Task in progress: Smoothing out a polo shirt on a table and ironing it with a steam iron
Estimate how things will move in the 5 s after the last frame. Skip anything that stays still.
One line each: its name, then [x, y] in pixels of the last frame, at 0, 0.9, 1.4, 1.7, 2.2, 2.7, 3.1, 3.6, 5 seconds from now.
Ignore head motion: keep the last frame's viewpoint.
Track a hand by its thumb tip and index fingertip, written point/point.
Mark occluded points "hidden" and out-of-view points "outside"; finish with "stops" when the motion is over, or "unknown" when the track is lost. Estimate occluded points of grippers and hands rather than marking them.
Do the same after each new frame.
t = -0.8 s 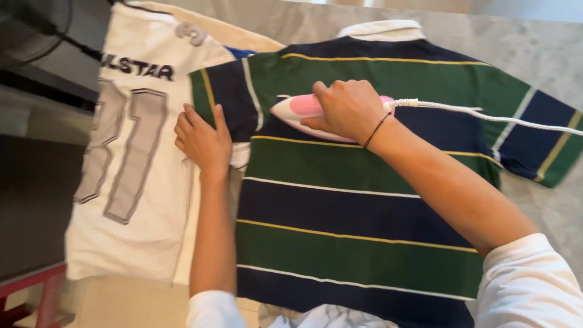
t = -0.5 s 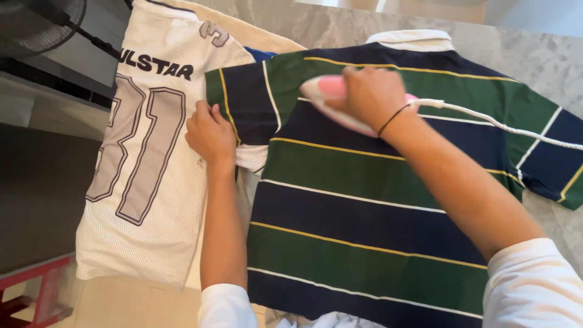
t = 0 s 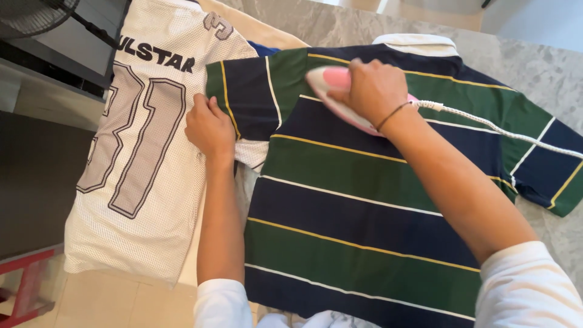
pink and white steam iron: [357, 97] [297, 104] [284, 111] [285, 90] [276, 91] [317, 78] [338, 160] [325, 223] [375, 254]
left hand: [209, 100]/[209, 109] [230, 137]/[229, 148] [227, 140]/[225, 148] [227, 141]/[225, 146] [228, 141]/[225, 149] [225, 138]/[222, 144] [246, 191]/[250, 172] [247, 238]/[253, 210] [301, 224]/[310, 198]
right hand: [327, 93]/[358, 77] [266, 111]/[289, 87] [257, 124]/[273, 96] [256, 100]/[274, 74] [245, 101]/[267, 75] [280, 82]/[311, 59] [306, 162]/[333, 142] [300, 238]/[318, 208] [349, 268]/[361, 241]

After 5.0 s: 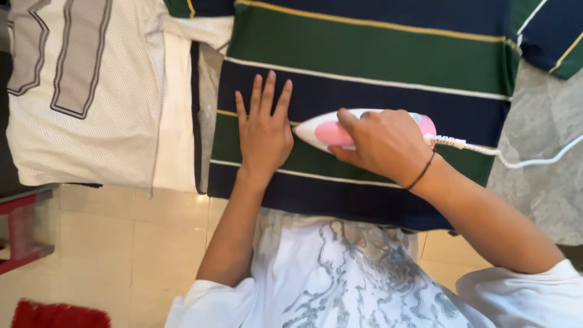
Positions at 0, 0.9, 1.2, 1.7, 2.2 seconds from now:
pink and white steam iron: [364, 133] [409, 171] [439, 154] [460, 145] [414, 140]
left hand: [284, 116]/[291, 81] [317, 132]/[319, 101] [316, 131]/[316, 101] [355, 143]/[354, 109] [358, 141]/[346, 104]
right hand: [336, 151]/[349, 122] [380, 171]/[409, 157] [412, 148]/[449, 133] [444, 133]/[471, 126] [379, 131]/[407, 123]

